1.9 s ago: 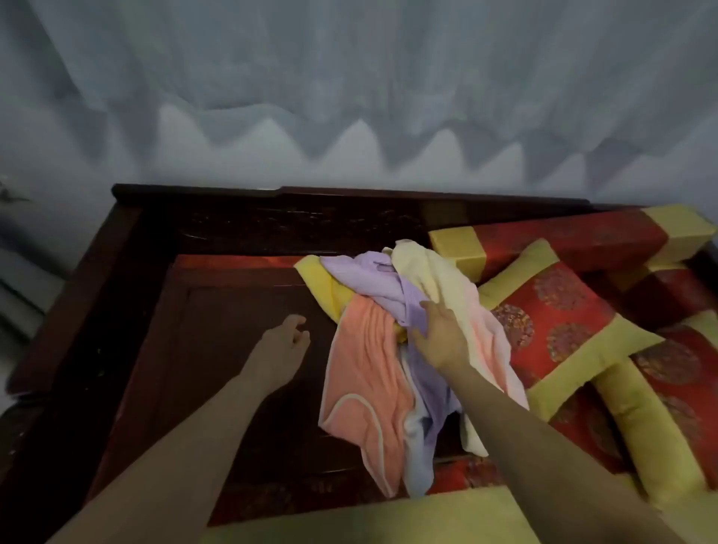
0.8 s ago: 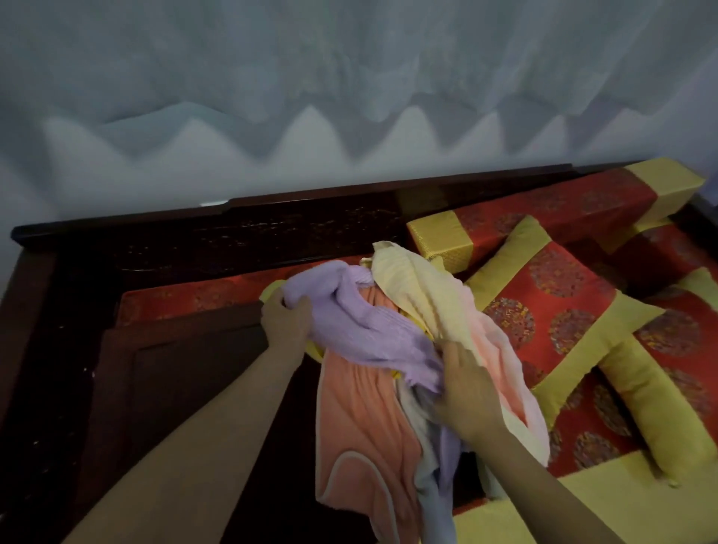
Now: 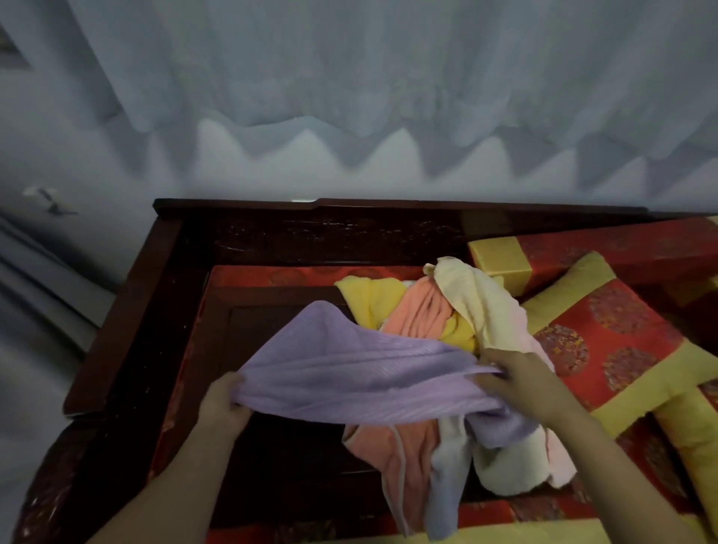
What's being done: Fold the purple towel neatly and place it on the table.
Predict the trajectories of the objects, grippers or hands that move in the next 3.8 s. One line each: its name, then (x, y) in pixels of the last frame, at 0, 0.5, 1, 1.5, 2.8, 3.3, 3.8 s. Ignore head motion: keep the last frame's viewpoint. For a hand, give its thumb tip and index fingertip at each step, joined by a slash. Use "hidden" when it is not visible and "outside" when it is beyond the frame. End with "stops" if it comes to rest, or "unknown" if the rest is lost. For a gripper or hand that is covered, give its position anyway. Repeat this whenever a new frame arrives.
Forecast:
purple ribbed towel: (365, 376) (377, 369) (398, 320) (383, 376) (355, 386) (343, 389) (268, 393)
left hand: (250, 380)/(260, 374) (212, 343)/(174, 339) (187, 202)/(201, 198) (405, 350)/(394, 334) (335, 321)/(342, 290) (289, 311)/(292, 307) (225, 237)/(280, 226)
right hand: (472, 378)/(483, 382) (548, 413)/(546, 409) (529, 264)/(524, 268) (406, 317)/(439, 318) (347, 309)/(355, 303) (400, 370)/(390, 379) (314, 392)/(313, 387)

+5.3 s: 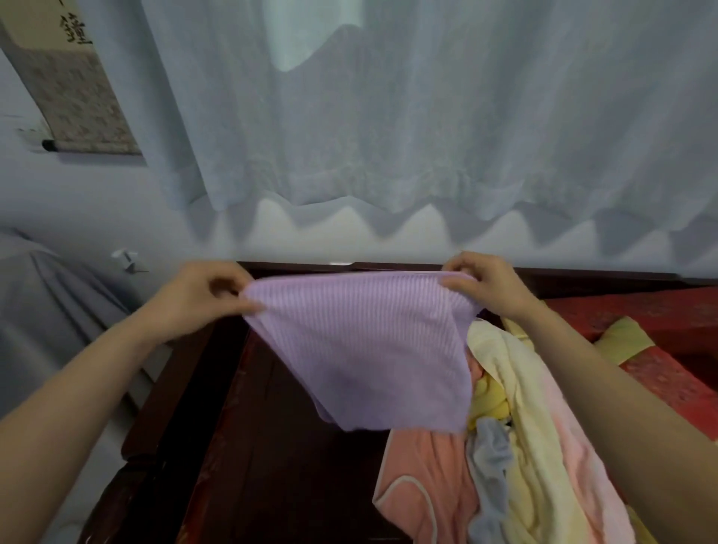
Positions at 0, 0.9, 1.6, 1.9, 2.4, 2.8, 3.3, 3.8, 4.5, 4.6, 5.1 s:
purple ribbed towel: (376, 348) (357, 373) (418, 331) (402, 333) (391, 364) (386, 375) (379, 345) (331, 315) (335, 401) (335, 400) (317, 397)
left hand: (272, 316)/(262, 307) (339, 279)/(344, 271) (349, 382)/(369, 344) (305, 374)/(327, 369) (332, 328)/(330, 295) (380, 324)/(371, 281) (276, 284)/(275, 278) (222, 287)/(225, 283) (264, 376)/(263, 376) (268, 375)/(265, 372) (285, 425)/(286, 385)
right hand: (440, 289)/(442, 287) (352, 294)/(352, 284) (413, 257)/(412, 246) (434, 260)/(437, 252) (380, 306)/(383, 297) (378, 316)/(389, 305) (443, 314)/(445, 297) (407, 304)/(448, 288) (401, 374)/(406, 374) (394, 368)/(397, 361) (351, 426)/(349, 397)

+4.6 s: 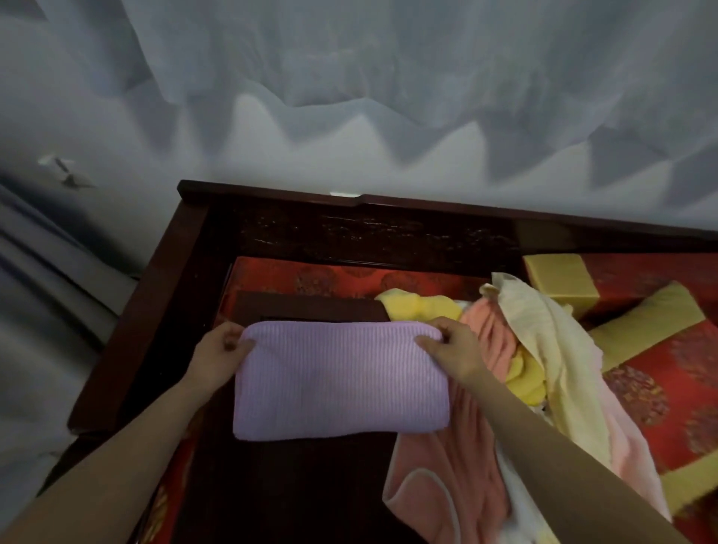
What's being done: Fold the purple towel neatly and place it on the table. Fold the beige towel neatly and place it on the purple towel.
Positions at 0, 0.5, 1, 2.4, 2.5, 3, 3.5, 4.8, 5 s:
purple ribbed towel: (341, 378) (320, 356) (323, 373) stops
beige towel: (564, 376) (564, 376) (564, 376) (569, 300) (542, 267) (491, 358) (413, 452) (412, 430) (414, 430)
left hand: (254, 343)/(250, 338) (277, 405)/(278, 353) (378, 400)/(377, 359) (498, 189)/(521, 183) (422, 125)/(437, 122) (316, 382)/(305, 345) (294, 458)/(295, 455) (352, 340)/(345, 342) (351, 354)/(354, 348)
right hand: (417, 342)/(421, 334) (361, 410)/(357, 371) (463, 380)/(467, 353) outside outside outside (537, 482)/(547, 505) (504, 369)/(515, 376) (510, 374)/(513, 376)

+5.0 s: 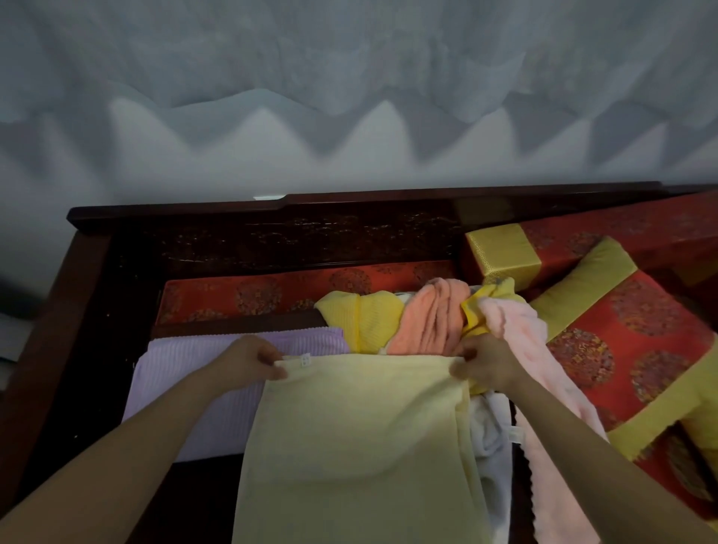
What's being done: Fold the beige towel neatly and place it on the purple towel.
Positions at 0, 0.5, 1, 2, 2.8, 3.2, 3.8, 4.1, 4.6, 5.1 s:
beige towel: (361, 449) (360, 456) (332, 246) (272, 376) (312, 446) (312, 451) (251, 394) (243, 391) (205, 400) (205, 400)
left hand: (285, 377)/(285, 371) (277, 373)/(272, 367) (71, 223)/(50, 196) outside (209, 410)/(202, 410) (226, 433)/(224, 412) (156, 380)/(146, 380) (143, 392)/(132, 390) (335, 389)/(326, 373) (410, 387)/(407, 387)
right hand: (455, 367)/(458, 368) (471, 370)/(468, 358) (538, 229)/(544, 201) (503, 417)/(510, 393) (403, 399)/(409, 398) (390, 418)/(399, 399) (317, 385)/(338, 366) (306, 375)/(326, 342) (500, 387)/(503, 377) (499, 408)/(497, 391)

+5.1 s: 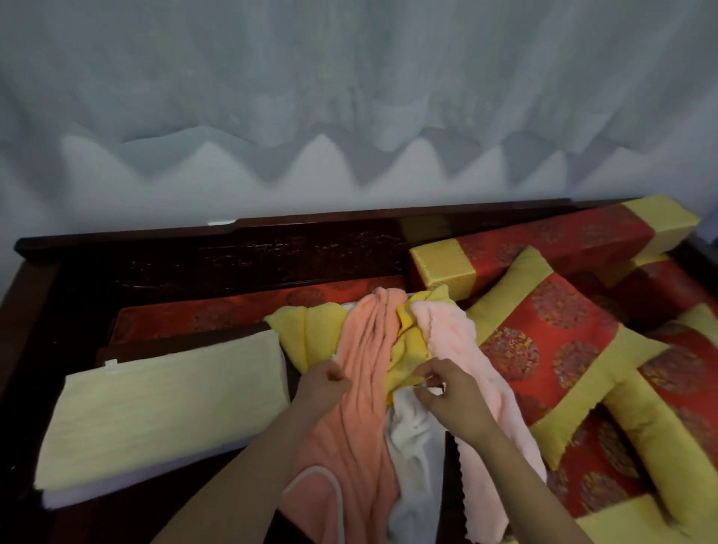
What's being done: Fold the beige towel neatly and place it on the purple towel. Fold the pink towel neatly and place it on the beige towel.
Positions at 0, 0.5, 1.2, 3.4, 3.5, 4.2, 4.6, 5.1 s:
salmon-pink towel with white trim: (357, 421) (357, 422) (302, 320) (214, 397) (221, 414) (289, 486) (295, 494) (288, 542)
left hand: (347, 384)/(342, 383) (343, 381)/(336, 370) (182, 280)/(187, 258) unknown
right hand: (418, 391)/(414, 376) (418, 393)/(410, 381) (403, 270)/(422, 273) (456, 320)/(461, 324) (424, 328)/(433, 320) (318, 413)/(342, 421) (309, 448)/(292, 440) (301, 492)/(311, 485)

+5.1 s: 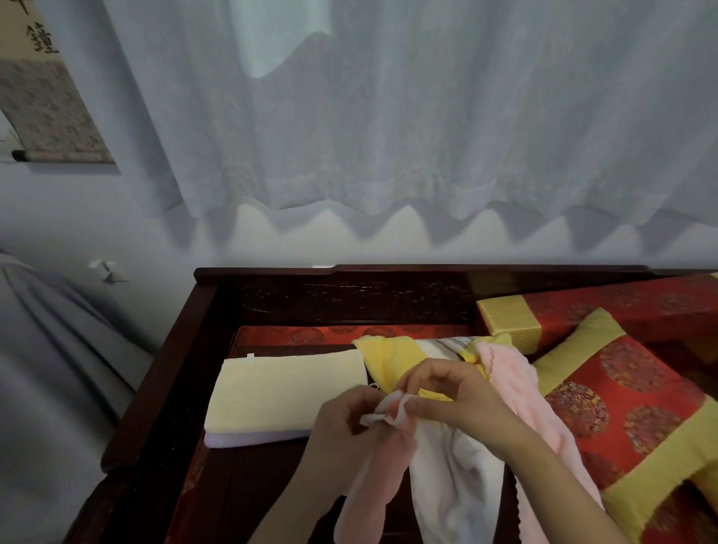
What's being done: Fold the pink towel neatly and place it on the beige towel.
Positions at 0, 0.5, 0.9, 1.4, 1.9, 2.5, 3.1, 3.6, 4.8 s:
salmon-pink towel with white trim: (379, 471) (376, 447) (423, 385) (363, 348) (348, 302) (338, 378) (405, 301) (373, 357) (307, 433)
left hand: (400, 418)/(399, 413) (387, 407)/(373, 396) (392, 450)/(388, 448) (271, 278)/(263, 278) (247, 260)/(243, 262) (352, 295)/(350, 284) (339, 377)/(338, 374) (289, 366)/(285, 328) (195, 493)/(191, 483)
right hand: (403, 405)/(409, 401) (396, 364)/(396, 362) (449, 258)/(455, 248) (481, 296)/(470, 280) (459, 246)/(454, 233) (341, 306)/(342, 288) (426, 193)/(431, 192) (397, 279)/(399, 269) (421, 455)/(429, 449)

